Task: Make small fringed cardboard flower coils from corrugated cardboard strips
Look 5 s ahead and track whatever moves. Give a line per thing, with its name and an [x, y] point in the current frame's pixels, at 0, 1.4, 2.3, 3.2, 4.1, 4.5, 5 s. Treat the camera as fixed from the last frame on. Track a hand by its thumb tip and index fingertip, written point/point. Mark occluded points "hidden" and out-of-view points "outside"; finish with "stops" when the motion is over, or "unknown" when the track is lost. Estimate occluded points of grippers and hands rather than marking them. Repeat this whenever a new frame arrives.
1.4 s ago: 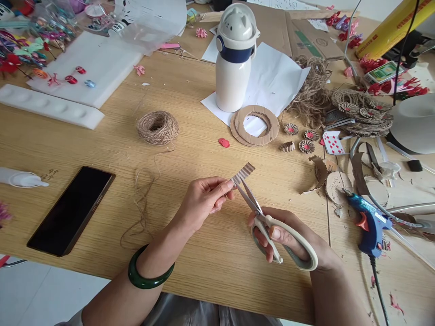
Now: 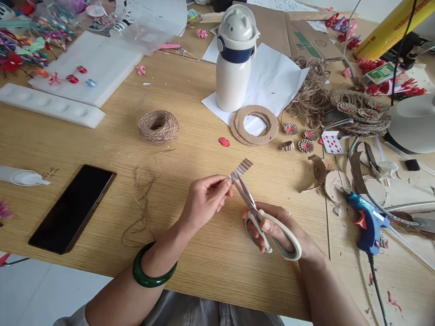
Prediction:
white-handled scissors: [260, 220] [275, 193] [269, 199] stops
corrugated cardboard strip: [237, 174] [236, 181] [252, 201] [255, 201] [252, 201] [252, 199] [253, 196]
left hand: [233, 180]/[234, 190] [237, 181]/[244, 184] [255, 206]/[254, 220] [255, 203]/[259, 217] [253, 208]/[255, 219] [255, 201]/[261, 212] [253, 198]/[258, 206]
right hand: [260, 226]/[245, 223] [275, 199]/[277, 189] [259, 201]/[256, 207] [266, 194]/[262, 202] [257, 204]/[254, 206] [261, 201]/[258, 202] [259, 203]/[255, 198]

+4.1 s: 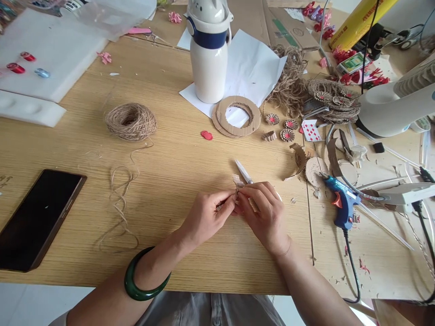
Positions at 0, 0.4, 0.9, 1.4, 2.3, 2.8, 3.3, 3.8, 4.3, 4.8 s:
corrugated cardboard strip: [237, 192] [236, 190] [237, 186] [236, 190] [237, 192] [239, 194] [241, 199] [243, 201] [240, 201] [240, 190]
left hand: [238, 198]/[241, 209] [238, 191]/[245, 201] [237, 188]/[243, 196] [236, 188]/[237, 202] [239, 193]/[238, 204] [239, 199]/[235, 210] [241, 202]/[240, 213] [242, 203]/[240, 215] [241, 205]/[241, 211] [238, 196]/[240, 202]
right hand: [242, 194]/[239, 196] [245, 191]/[242, 192] [243, 193]/[239, 189] [241, 194]/[237, 193] [242, 193]/[239, 197] [244, 195]/[240, 199] [244, 198]/[244, 207] [246, 197]/[244, 206] [240, 199]/[243, 203] [257, 183]/[259, 184]

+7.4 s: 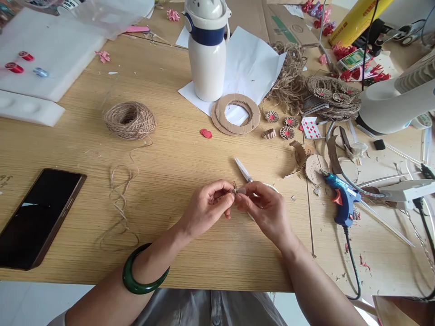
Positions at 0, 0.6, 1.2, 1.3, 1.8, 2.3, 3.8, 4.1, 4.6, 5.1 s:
white-handled scissors: [252, 185] [252, 185] [252, 185] [252, 185] [252, 185] [252, 185] [262, 230] [261, 227] [278, 205] [266, 196]
corrugated cardboard strip: [235, 192] [238, 194] [236, 195] [237, 194] [230, 179] [233, 185] [230, 184] [231, 183] [230, 181] [235, 184]
left hand: [235, 194]/[235, 201] [239, 195]/[236, 202] [235, 196]/[232, 203] [235, 196]/[231, 203] [231, 183]/[228, 188] [234, 189]/[234, 189] [230, 185]/[231, 190] [230, 186]/[229, 191] [228, 182]/[228, 188] [235, 186]/[234, 189]
right hand: [235, 196]/[239, 196] [242, 188]/[242, 195] [248, 184]/[250, 188] [249, 185]/[253, 188] [310, 189]/[311, 191] [286, 202]/[281, 194] [273, 238]/[245, 220] [279, 219]/[244, 221] [266, 213]/[272, 197] [248, 196]/[248, 190]

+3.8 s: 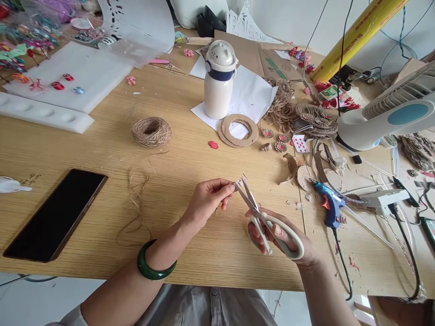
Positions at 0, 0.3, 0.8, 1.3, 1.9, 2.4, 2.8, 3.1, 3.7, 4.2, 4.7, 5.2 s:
white-handled scissors: [263, 222] [262, 221] [275, 206] [265, 196] stops
left hand: [236, 186]/[236, 191] [236, 187]/[234, 192] [234, 184]/[234, 190] [240, 187]/[239, 191] [241, 191]/[242, 196] [239, 187]/[239, 194] [240, 188]/[241, 192] [243, 192]/[245, 194] stops
right hand: [272, 227]/[248, 216] [277, 213]/[247, 217] [265, 213]/[270, 200] [251, 195]/[251, 190] [245, 185]/[245, 191] [257, 180]/[255, 185] [249, 188]/[247, 185] [246, 189]/[243, 192] [244, 191]/[242, 193] [249, 185]/[249, 177] [249, 189]/[253, 178] [245, 191]/[244, 193]

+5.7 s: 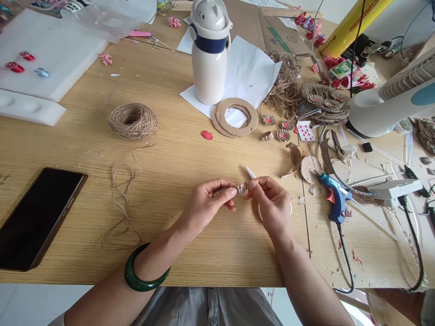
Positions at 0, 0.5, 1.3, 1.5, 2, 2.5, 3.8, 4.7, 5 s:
white-handled scissors: [266, 193] [266, 193] [267, 198] [266, 196] [273, 226] [269, 225] [262, 222] [269, 188] [272, 186]
corrugated cardboard strip: [241, 188] [236, 184] [230, 183] [229, 182] [225, 176] [227, 178] [229, 180] [232, 184] [236, 185]
left hand: [239, 189]/[239, 192] [236, 184]/[235, 185] [234, 184]/[234, 182] [232, 181]/[234, 181] [224, 174]/[227, 176] [225, 175]/[230, 177] [228, 177]/[229, 185] [235, 182]/[236, 183] [239, 185]/[239, 186]
right hand: [249, 180]/[248, 187] [243, 185]/[242, 184] [272, 208]/[271, 198] [271, 206]/[271, 194] [293, 243]/[257, 220] [281, 238]/[251, 223] [268, 235]/[248, 219] [271, 193]/[269, 185] [243, 189]/[243, 189]

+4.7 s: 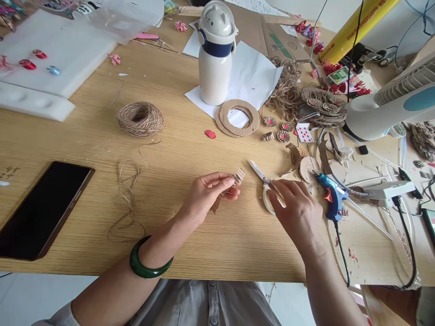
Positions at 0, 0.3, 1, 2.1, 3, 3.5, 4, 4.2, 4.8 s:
corrugated cardboard strip: [235, 180] [239, 181] [239, 184] [230, 184] [238, 187] [237, 189] [233, 203] [234, 206] [234, 198]
left hand: [238, 177]/[238, 179] [242, 180]/[242, 182] [241, 182]/[242, 183] [239, 184]/[240, 176] [239, 182]/[237, 184] [241, 187]/[240, 186] [235, 184]/[235, 187] [241, 185]/[240, 185] [232, 175]/[228, 175]
right hand: [271, 190]/[270, 183] [245, 185]/[245, 185] [252, 179]/[252, 186] [242, 184]/[239, 188] [246, 186]/[246, 170] [245, 186]/[246, 172] [247, 185]/[244, 187] [246, 184]/[243, 188] [234, 197]/[235, 199]

